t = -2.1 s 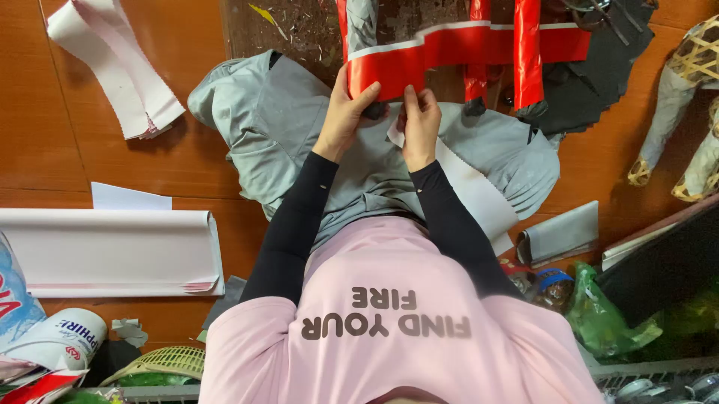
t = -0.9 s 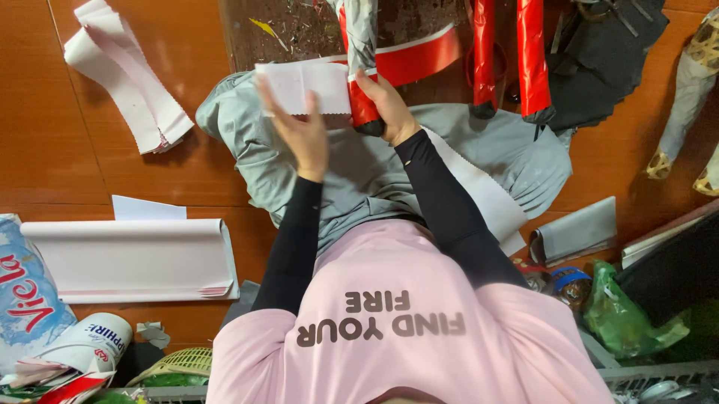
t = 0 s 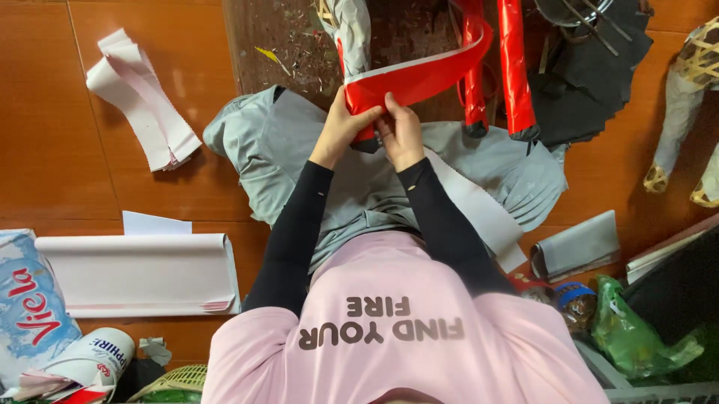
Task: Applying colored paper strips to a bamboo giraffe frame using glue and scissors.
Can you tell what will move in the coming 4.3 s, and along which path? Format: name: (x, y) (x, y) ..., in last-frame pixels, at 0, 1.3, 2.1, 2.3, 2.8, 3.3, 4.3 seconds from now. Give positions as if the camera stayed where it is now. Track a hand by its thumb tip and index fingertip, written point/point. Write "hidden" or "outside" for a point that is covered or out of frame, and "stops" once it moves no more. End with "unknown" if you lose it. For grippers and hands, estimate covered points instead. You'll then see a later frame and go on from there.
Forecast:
bamboo giraffe frame with red legs: (421, 28) (418, 17) (416, 8) (413, 0) (409, 0) outside outside
long red paper strip with white back: (427, 76) (374, 30) (440, 61) (390, 68) (337, 78) outside (378, 45)
left hand: (378, 107)/(364, 84) (412, 48)/(420, 12) (379, 94)/(345, 57) (375, 94)/(342, 56) (384, 114)/(344, 61) (360, 1)/outside (376, 75)/(332, 32)
right hand: (396, 92)/(390, 97) (353, 89)/(364, 71) (409, 75)/(405, 71) (400, 87)/(393, 110) (362, 38)/(341, 50) (348, 76)/(366, 50) (415, 60)/(429, 40)

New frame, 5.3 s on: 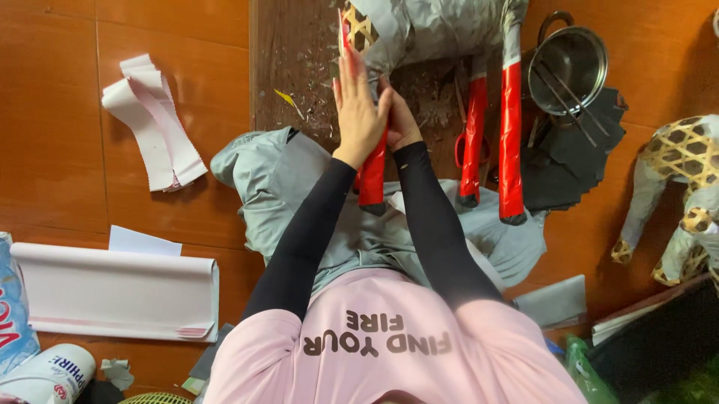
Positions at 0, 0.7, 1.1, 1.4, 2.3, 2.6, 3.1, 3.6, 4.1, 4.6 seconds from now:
bamboo giraffe frame with red legs: (427, 45) (443, 44) (446, 45) (448, 46) (462, 41) (420, 60) (349, 16) (349, 6) (336, 1) (339, 15)
long red paper strip with white back: (344, 56) (372, 51) (379, 46) (380, 53) (400, 58) (442, 71) (389, 52) (407, 39) (381, 30) (380, 25)
left hand: (388, 89)/(355, 55) (376, 56)/(380, 28) (377, 53)/(380, 27) (383, 45)/(382, 34) (339, 59)/(315, 33) (331, 116)/(325, 79) (308, 138)/(278, 85) (313, 140)/(273, 80) (307, 44)/outside (320, 50)/outside
right hand: (384, 79)/(365, 70) (381, 124)/(366, 127) (380, 123)/(367, 127) (381, 126)/(366, 131) (387, 143)/(382, 111) (442, 127)/(401, 120) (366, 171)/(376, 113) (374, 20)/outside (366, 34)/outside (379, 23)/outside

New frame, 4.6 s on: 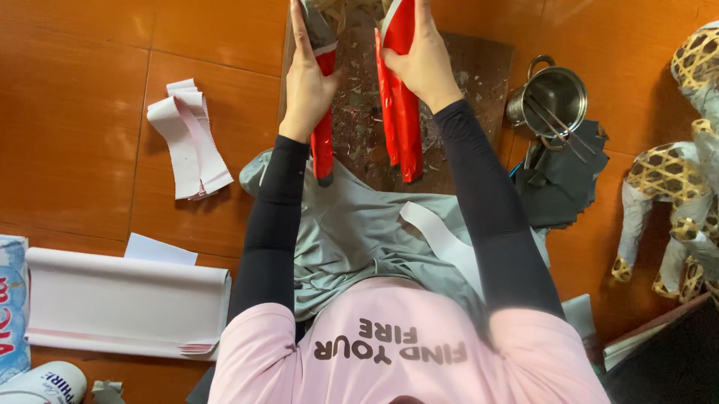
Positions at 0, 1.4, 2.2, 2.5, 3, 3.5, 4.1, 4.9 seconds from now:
bamboo giraffe frame with red legs: (359, 39) (355, 119) stops
long red paper strip with white back: (398, 34) (433, 123) stops
red paper strip with white back: (447, 242) (447, 242) (447, 274) (443, 267) (430, 277) (452, 281) (424, 242) (425, 186)
red paper strip with white back: hidden hidden hidden hidden hidden (457, 262) (427, 241) (443, 248)
left hand: (341, 68)/(286, 6) (374, 266)/(371, 268) (426, 228)/(446, 220) (433, 231)/(456, 216) (439, 266)/(434, 260) (425, 266)/(407, 257) (407, 207)/(429, 233) (415, 228)/(415, 212)
right hand: (388, 51)/outside (458, 229)/(457, 228) (468, 281)/(467, 274) (466, 272)/(463, 268) (448, 263)/(446, 262) (454, 253)/(453, 257) (344, 333)/(353, 319) (453, 167)/(455, 158)

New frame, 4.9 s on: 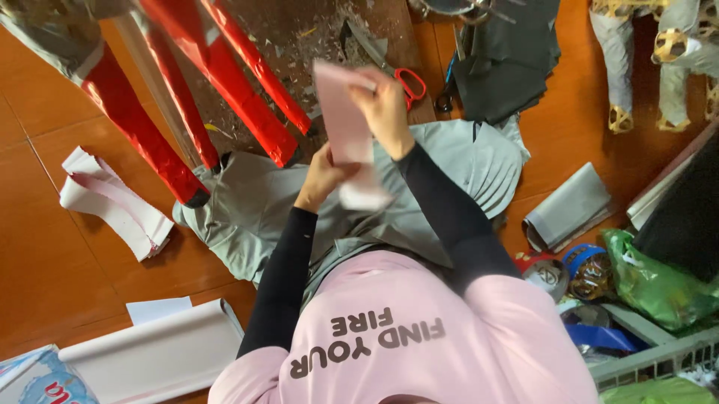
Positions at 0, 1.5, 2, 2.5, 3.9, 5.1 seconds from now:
red paper strip with white back: (346, 118) (335, 101) (340, 106) (335, 93) (331, 102) (323, 91)
red paper strip with white back: (364, 189) (289, 131) (137, 169) (153, 146) (182, 317) (182, 317)
thin wooden glue brush: hidden (438, 14) (304, 104) (302, 132) (289, 58) (356, 189)
left hand: (358, 167)/(354, 148) (343, 157)/(338, 153) (343, 161)/(338, 154) (344, 162)/(347, 151) (343, 158)/(348, 146) (313, 114)/(331, 102)
right hand: (350, 89)/(347, 77) (472, 29)/(469, 27) (379, 100)/(366, 89) (382, 154)/(362, 135) (352, 69)/(344, 51) (408, 196)/(402, 182)

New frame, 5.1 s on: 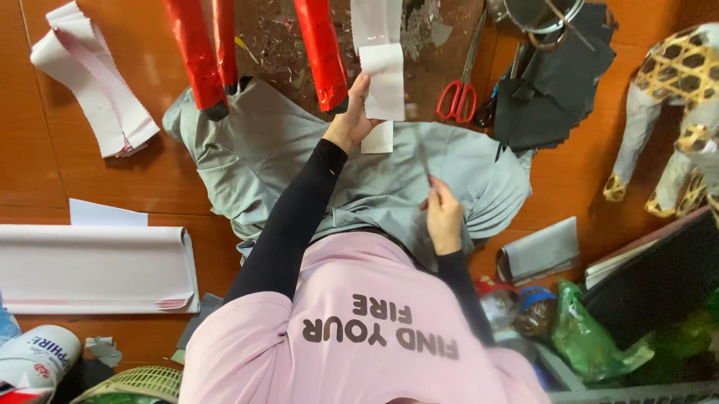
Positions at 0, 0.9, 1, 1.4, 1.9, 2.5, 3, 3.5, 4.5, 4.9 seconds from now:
bamboo giraffe frame with red legs: (247, 45) (247, 45) (247, 45) (247, 45) (247, 45) (247, 45) (247, 45) outside outside outside
red paper strip with white back: (380, 56) (406, 85) (409, 97) (338, 134) outside outside outside outside outside outside
thin wooden glue brush: (425, 163) (568, 46) stops
left hand: (366, 75)/(386, 70) (399, 113)/(405, 90) (402, 123)/(408, 100) (290, 102)/(307, 91) outside outside outside outside outside outside
right hand: (430, 191)/(429, 176) (446, 127)/(444, 127) (400, 149)/(406, 141) (350, 192)/(338, 177) outside outside outside outside outside outside

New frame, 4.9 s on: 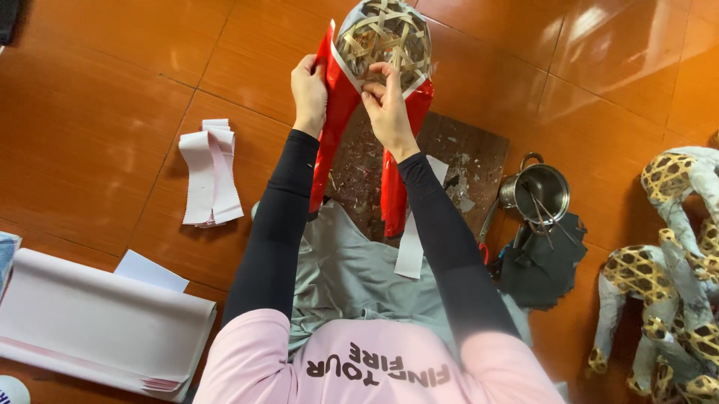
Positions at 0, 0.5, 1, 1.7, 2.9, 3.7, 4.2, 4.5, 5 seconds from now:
bamboo giraffe frame with red legs: (376, 73) (374, 70) (380, 78) (378, 110) stops
red paper strip with white back: (339, 79) (336, 87) (344, 94) (358, 85) (358, 85) (358, 85) hidden hidden hidden
red paper strip with white back: (418, 219) (418, 219) (418, 219) (418, 219) (449, 194) (443, 190) (429, 190) (423, 192) (413, 205)
thin wooden glue brush: (541, 221) (541, 221) (541, 221) (541, 221) (541, 221) (528, 190) (450, 182) (436, 184) (423, 260)
left hand: (322, 58)/(330, 57) (331, 60)/(323, 52) (325, 65)/(337, 40) (283, 118)/(296, 107) (397, 238)/(401, 233) (396, 236)/(402, 235) (395, 240)/(401, 237) stops
right hand: (363, 93)/(370, 68) (359, 98)/(365, 71) (366, 101)/(372, 73) (414, 179)/(421, 155) (473, 210)/(476, 208) (527, 218)/(525, 209) (463, 212)/(454, 199) (440, 219)/(439, 203) (439, 295)/(435, 285)

